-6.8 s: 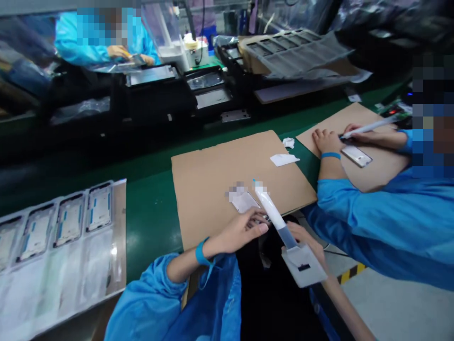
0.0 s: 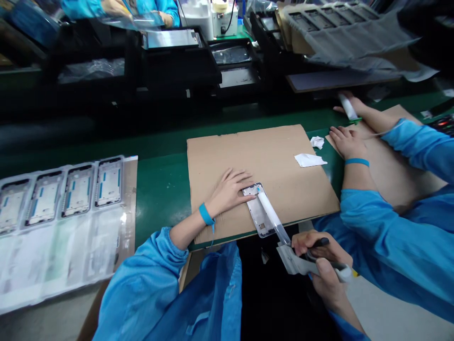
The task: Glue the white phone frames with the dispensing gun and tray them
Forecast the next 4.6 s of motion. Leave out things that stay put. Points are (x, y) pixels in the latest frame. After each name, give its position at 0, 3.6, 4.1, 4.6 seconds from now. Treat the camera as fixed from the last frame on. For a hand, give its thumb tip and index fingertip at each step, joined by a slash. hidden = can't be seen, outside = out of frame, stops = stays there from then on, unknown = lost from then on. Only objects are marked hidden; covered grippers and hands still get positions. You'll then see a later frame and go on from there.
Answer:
grey dispensing gun with white syringe: (287, 251) hidden (324, 254) (327, 271)
white phone frame: (260, 210) (261, 211) (260, 207) (273, 216)
left hand: (256, 197)/(254, 184) (254, 197)/(254, 184) (255, 195)/(253, 180) (315, 255)/(314, 228)

